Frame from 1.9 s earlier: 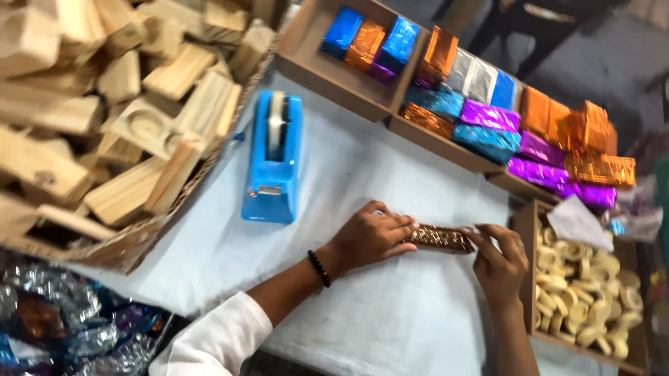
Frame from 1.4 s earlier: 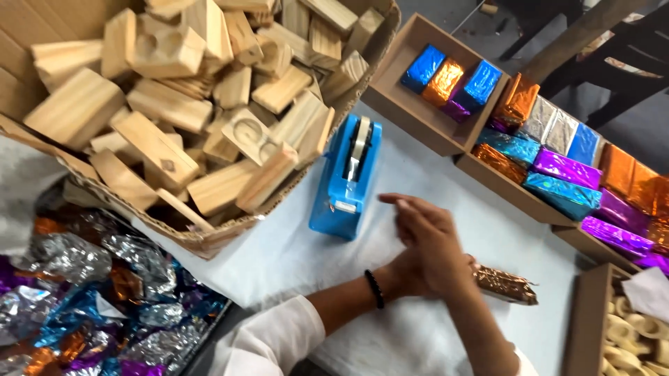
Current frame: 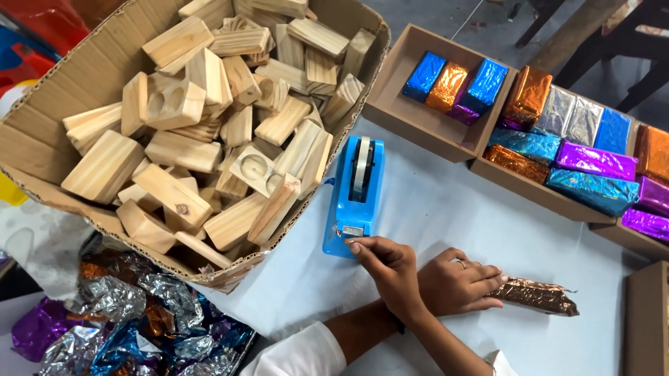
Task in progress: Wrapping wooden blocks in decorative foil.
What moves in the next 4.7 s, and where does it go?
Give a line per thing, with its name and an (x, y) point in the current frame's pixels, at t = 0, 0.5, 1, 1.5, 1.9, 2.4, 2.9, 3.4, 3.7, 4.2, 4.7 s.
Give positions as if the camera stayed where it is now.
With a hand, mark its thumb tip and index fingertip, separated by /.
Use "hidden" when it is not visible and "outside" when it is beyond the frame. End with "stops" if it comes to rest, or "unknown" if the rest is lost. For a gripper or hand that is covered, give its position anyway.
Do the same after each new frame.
wooden block wrapped in copper-brown foil: (529, 295) (527, 293) (532, 295) (528, 293) (517, 268) (511, 267) stops
left hand: (498, 309)/(501, 279) (499, 308)/(503, 278) (500, 309)/(506, 280) (484, 294)/(491, 272) (498, 287)/(505, 263) (497, 285)/(505, 275) (494, 283)/(503, 276) (494, 286)/(505, 281) (493, 283)/(503, 279) (495, 281)/(499, 276) (495, 283)/(501, 266)
right hand: (356, 247)/(348, 242) (354, 249)/(349, 252) (358, 251)/(361, 252) (477, 261)/(472, 246) (561, 284)/(518, 299) (546, 281)/(518, 293) (529, 284)/(516, 293) (526, 286)/(516, 293) (520, 285)/(513, 295) (518, 281)/(511, 290) (506, 284)/(518, 307)

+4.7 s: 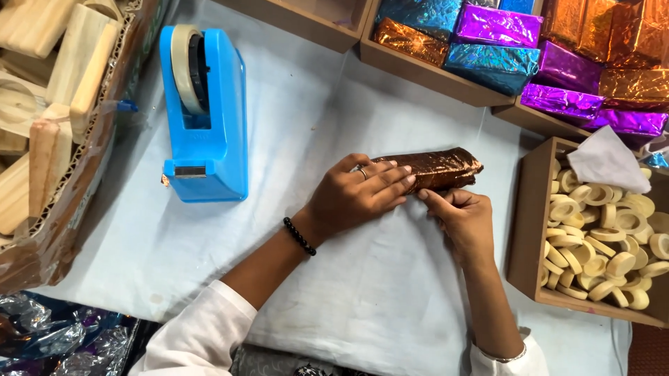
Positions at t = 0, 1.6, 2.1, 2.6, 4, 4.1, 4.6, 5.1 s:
wooden block wrapped in copper-brown foil: (425, 171) (431, 155) (423, 147) (419, 143) (410, 167) (427, 168) (487, 196) (582, 169)
right hand: (424, 192)/(436, 214) (422, 185)/(431, 200) (428, 167)/(429, 111) (429, 179)/(432, 123) (429, 188)/(428, 156) (442, 198)/(448, 156) (500, 223)/(545, 175) (560, 191)/(613, 182)

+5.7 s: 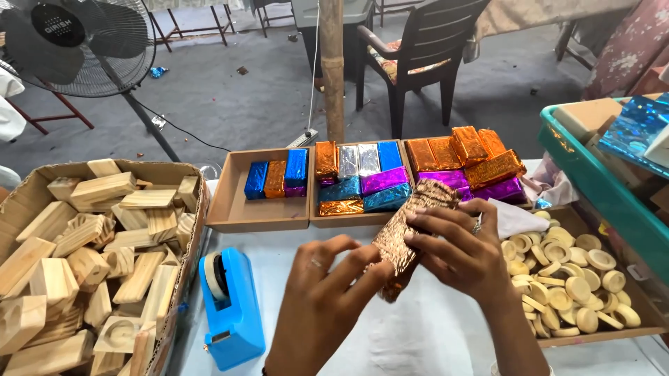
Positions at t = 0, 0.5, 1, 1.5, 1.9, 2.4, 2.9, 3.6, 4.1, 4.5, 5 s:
wooden block wrapped in copper-brown foil: (412, 236) (404, 244) (397, 248) (406, 263) (406, 267) (410, 254) (428, 214) (467, 182) (443, 208) (412, 244) (427, 257)
left hand: (377, 287)/(381, 268) (375, 283)/(372, 278) (385, 281)/(367, 265) (377, 284)/(364, 256) (372, 281)/(362, 263) (407, 254)/(384, 220) (423, 272)/(394, 234) (358, 278)/(351, 275) (348, 259)/(335, 255) (381, 259)/(376, 258) (380, 302)/(373, 297)
right hand: (410, 247)/(408, 236) (415, 261)/(414, 227) (413, 262)/(409, 230) (422, 288)/(411, 241) (422, 292)/(409, 244) (420, 256)/(405, 229) (449, 201)/(425, 202) (438, 208)/(478, 189) (451, 214)/(446, 194) (427, 232)/(412, 231) (440, 258)/(425, 250)

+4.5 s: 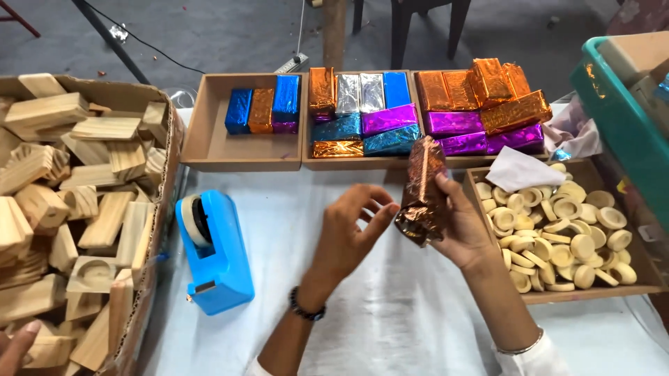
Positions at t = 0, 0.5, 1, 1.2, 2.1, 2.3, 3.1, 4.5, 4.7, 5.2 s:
wooden block wrapped in copper-brown foil: (424, 190) (436, 204) (438, 210) (432, 213) (428, 225) (426, 225) (418, 239) (411, 236) stops
left hand: (394, 207)/(387, 205) (384, 249)/(377, 243) (378, 230)/(376, 233) (387, 233)/(385, 237) (368, 223)/(375, 235) (370, 229)/(366, 223) (384, 243)/(378, 235) (378, 235)/(374, 236) stops
right hand: (444, 178)/(425, 176) (451, 205)/(434, 196) (444, 222)/(437, 202) (435, 229)/(430, 205) (432, 244)/(438, 211) (431, 243)/(437, 211) (414, 252)/(419, 225) (407, 250)/(414, 224) stops

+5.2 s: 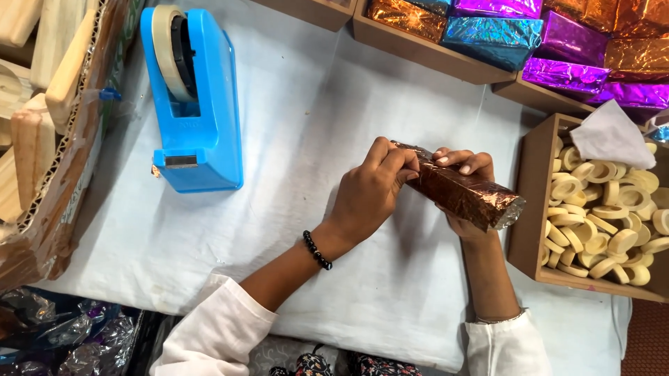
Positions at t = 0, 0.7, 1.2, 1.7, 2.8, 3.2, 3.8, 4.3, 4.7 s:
wooden block wrapped in copper-brown foil: (456, 188) (460, 186) (464, 183) (478, 148) (463, 180) (470, 151) (460, 152) stops
left hand: (418, 172)/(411, 166) (401, 173)/(407, 170) (399, 180)/(410, 173) (412, 183)/(417, 183) (416, 179)/(412, 173) (328, 109)/(329, 92) (345, 21)/(335, 14) (334, 7)/(327, 5) outside
right hand: (435, 202)/(464, 172) (439, 203)/(464, 169) (443, 202)/(467, 166) (476, 169)/(485, 144) (438, 198)/(460, 159) (462, 171)/(473, 150) (457, 175)/(466, 151) (446, 178)/(461, 149) (445, 181)/(458, 149)

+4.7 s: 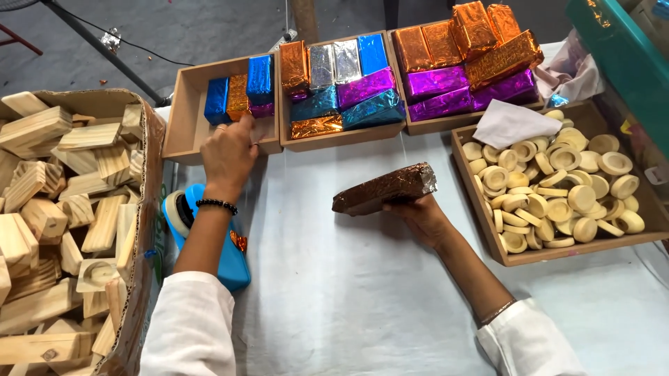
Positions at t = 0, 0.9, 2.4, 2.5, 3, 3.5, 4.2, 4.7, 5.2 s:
wooden block wrapped in copper-brown foil: (385, 189) (378, 205) (374, 204) (371, 202) (366, 208) (364, 208) (361, 210) (363, 211) (367, 217)
left hand: (255, 144)/(250, 133) (368, 223)/(363, 195) (359, 202)/(370, 194) (358, 200)/(367, 193) (365, 203)/(370, 193) (357, 201)/(369, 185) (356, 200)/(366, 192) (363, 202)/(371, 190) (366, 208)/(367, 202)
right hand: (387, 210)/(387, 185) (373, 232)/(374, 198) (373, 208)/(376, 196) (376, 211)/(382, 192) (374, 219)/(379, 210) (359, 231)/(368, 209) (360, 231)/(368, 209) (365, 231)/(368, 214) (384, 209)/(379, 196)

